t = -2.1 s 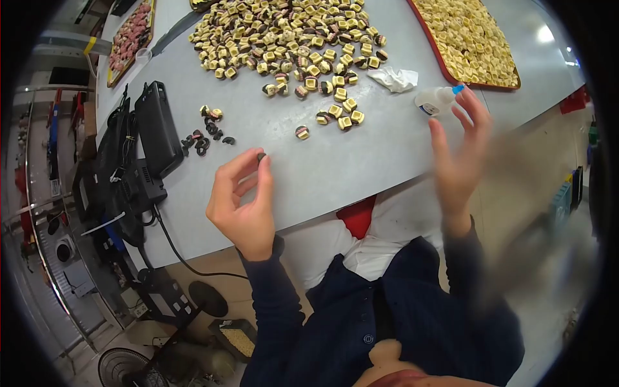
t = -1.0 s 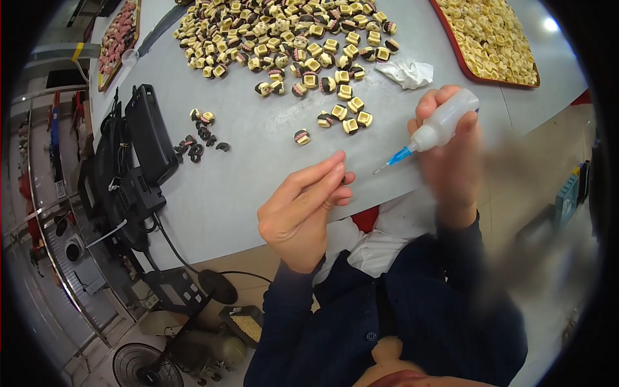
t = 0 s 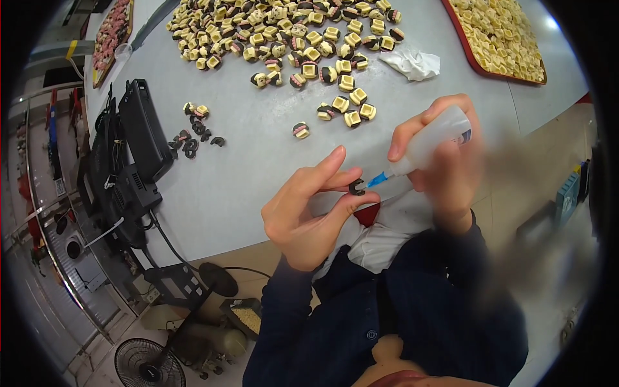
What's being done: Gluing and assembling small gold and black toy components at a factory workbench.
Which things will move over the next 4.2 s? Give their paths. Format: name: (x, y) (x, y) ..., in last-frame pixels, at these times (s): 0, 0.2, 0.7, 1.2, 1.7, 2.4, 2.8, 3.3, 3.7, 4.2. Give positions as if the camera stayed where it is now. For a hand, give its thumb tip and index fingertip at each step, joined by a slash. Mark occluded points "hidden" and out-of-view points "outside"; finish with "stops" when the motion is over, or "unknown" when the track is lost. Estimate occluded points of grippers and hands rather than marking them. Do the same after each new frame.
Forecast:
glue bottle with blue nozzle: (432, 140) (435, 140) (435, 139) (467, 124) (443, 95) (460, 92) stops
black curved toy piece: (356, 187) (356, 186) (357, 186) (353, 184) (344, 184) (353, 180) (357, 181) (363, 190) (363, 190) (370, 163)
cream square toy piece: hidden hidden hidden hidden hidden hidden (545, 62) (375, 180) (375, 187) (380, 169)
left hand: (354, 191)/(332, 148) (356, 190)/(332, 147) (358, 192)/(327, 146) (361, 187)/(328, 143) (351, 187)/(317, 144) (354, 182)/(325, 141) (362, 186)/(334, 142) (371, 196)/(347, 155) (372, 194)/(353, 159) (370, 196)/(351, 174)
right hand: (451, 142)/(428, 114) (452, 142)/(429, 115) (454, 142)/(431, 115) (490, 129)/(464, 101) (439, 111)/(454, 83) (497, 27)/(497, 17) (542, 68)/(546, 50) (385, 185)/(383, 167) (385, 190)/(383, 173) (383, 177)/(367, 149)

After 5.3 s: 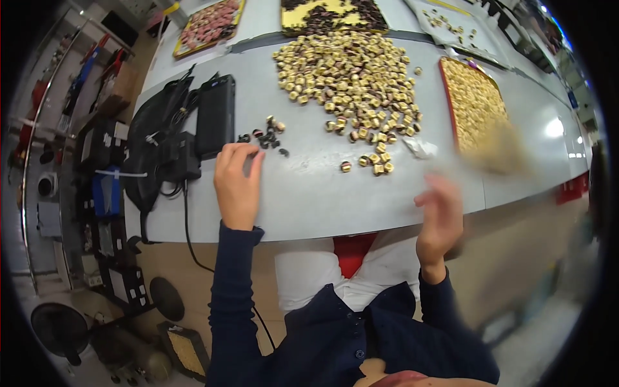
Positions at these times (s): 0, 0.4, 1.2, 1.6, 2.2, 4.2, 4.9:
glue bottle with blue nozzle: (446, 168) (446, 168) (444, 171) (427, 178) (417, 182) (421, 173) (421, 173)
black curved toy piece: hidden (253, 158) (322, 185) (364, 203) (366, 206) (352, 202) (354, 203)
left hand: (257, 156)/(253, 149) (255, 161)/(250, 153) (329, 195)/(328, 185) (358, 210)/(346, 189) (359, 214)/(347, 193) (351, 209)/(330, 180) (351, 211)/(333, 181)
right hand: (431, 198)/(433, 181) (453, 193)/(471, 181) (447, 176)/(447, 154) (438, 176)/(427, 167) (420, 180)/(417, 174) (435, 186)/(446, 168) (471, 132)/(477, 128)

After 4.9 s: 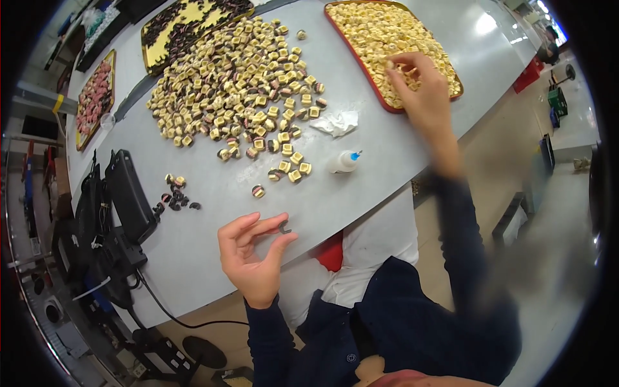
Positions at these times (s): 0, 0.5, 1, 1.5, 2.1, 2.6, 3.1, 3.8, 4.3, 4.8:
glue bottle with blue nozzle: (343, 162) (343, 162) (343, 162) (343, 162) (343, 162) (343, 162) (345, 161) (357, 166) (341, 173) (341, 172)
black curved toy piece: (284, 227) (294, 232) (294, 236) (305, 238) (273, 187) stops
cream square toy piece: (391, 65) (323, 225) (300, 231) (309, 242) (273, 189) stops
black curved toy piece: (195, 206) (195, 206) (195, 206) (195, 206) (202, 203) (223, 210) (254, 215) (293, 216) (301, 219) (302, 218)
left hand: (290, 231)/(253, 213) (302, 237)/(262, 221) (305, 242)/(265, 229) (305, 247)/(287, 237) (204, 211)/(195, 198) (223, 216)/(220, 203) (256, 220)/(245, 212) (298, 224)/(273, 198) (306, 226)/(280, 200) (307, 226)/(279, 202)
right hand: (394, 73)/(401, 66) (333, 230)/(328, 216) (315, 235)/(308, 227) (311, 247)/(297, 226) (307, 199)/(291, 183) (373, 180)/(397, 150) (352, 178)/(356, 145) (381, 155)/(361, 140) (353, 166)/(347, 156) (354, 161)/(346, 156)

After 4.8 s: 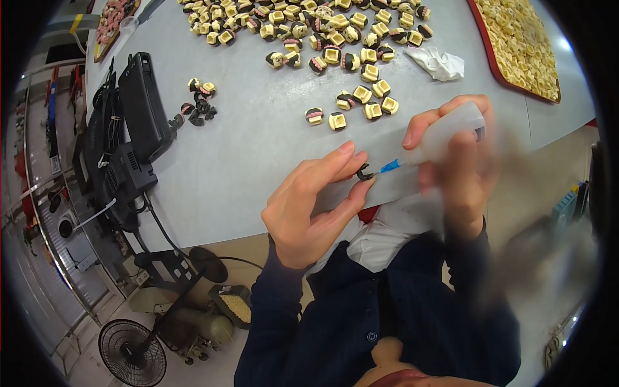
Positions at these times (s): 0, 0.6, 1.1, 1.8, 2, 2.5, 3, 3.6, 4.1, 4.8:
glue bottle with blue nozzle: (446, 135) (445, 136) (486, 121) (464, 93) stops
black curved toy piece: (365, 172) (370, 175) (364, 174) (353, 176) (359, 175) (358, 176) (378, 180) (364, 187) (375, 209) hidden
cream square toy piece: hidden hidden hidden hidden hidden hidden (584, 156) (373, 187) (381, 212) (378, 90)
left hand: (363, 180)/(342, 144) (368, 183)/(345, 142) (364, 185)/(330, 136) (350, 184)/(311, 139) (354, 183)/(319, 136) (361, 181)/(327, 142) (358, 189)/(323, 147) (367, 194)/(336, 155) (368, 202)/(359, 194) (210, 136)/(200, 120)
right hand: (466, 127)/(446, 112) (467, 125)/(447, 111) (507, 127)/(494, 101) (505, 74)/(518, 61) (516, 36)/(525, 34) (511, 33)/(519, 33) (537, 131)/(557, 121) (392, 189)/(382, 181) (388, 209)/(379, 179) (387, 113)/(374, 76)

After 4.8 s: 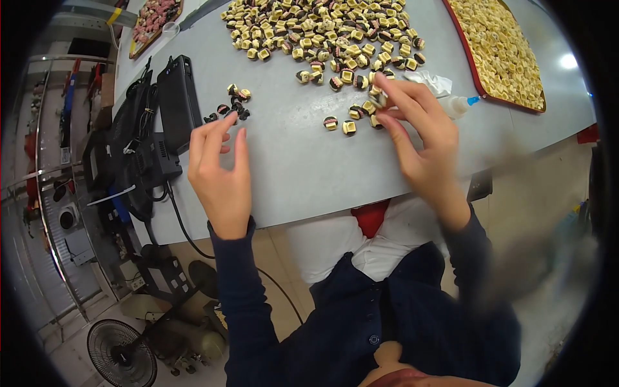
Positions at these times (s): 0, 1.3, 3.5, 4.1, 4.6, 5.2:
glue bottle with blue nozzle: (454, 106) (456, 151) (439, 138) (472, 119) (451, 111) (451, 111)
cream square toy piece: (380, 101) (357, 114) stops
black curved toy piece: hidden (328, 183) (366, 191) (334, 178) (328, 183) (338, 183)
left hand: (242, 133)/(236, 117) (314, 188)/(321, 160) (378, 202)/(368, 167) (344, 202)/(337, 157) (338, 205)/(330, 165) (355, 201)/(341, 166)
right hand: (388, 122)/(378, 91) (446, 160)/(460, 118) (474, 130)/(435, 111) (461, 127)/(482, 108) (496, 109)/(504, 92) (514, 68)/(513, 54)

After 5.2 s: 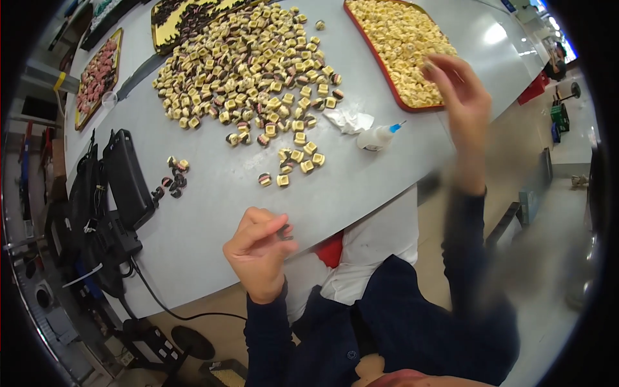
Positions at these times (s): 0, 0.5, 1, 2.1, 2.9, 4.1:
glue bottle with blue nozzle: (375, 138) (375, 138) (375, 138) (375, 138) (389, 174) (377, 165)
black curved toy piece: (284, 232) (314, 232) (320, 210) (307, 155) stops
cream square toy piece: (427, 68) (328, 227) (326, 214) (308, 154) stops
black curved toy piece: hidden hidden hidden (192, 194) (303, 215) (297, 219)
left hand: (304, 245)/(283, 217) (329, 245)/(312, 217) (318, 233)/(303, 208) (196, 198)/(190, 195) (292, 217)/(292, 207) (299, 226)/(293, 201)
right hand: (432, 74)/(430, 60) (333, 225)/(324, 202) (324, 225)/(307, 207) (397, 167)/(407, 152) (384, 188)/(382, 143) (416, 153)/(370, 139)

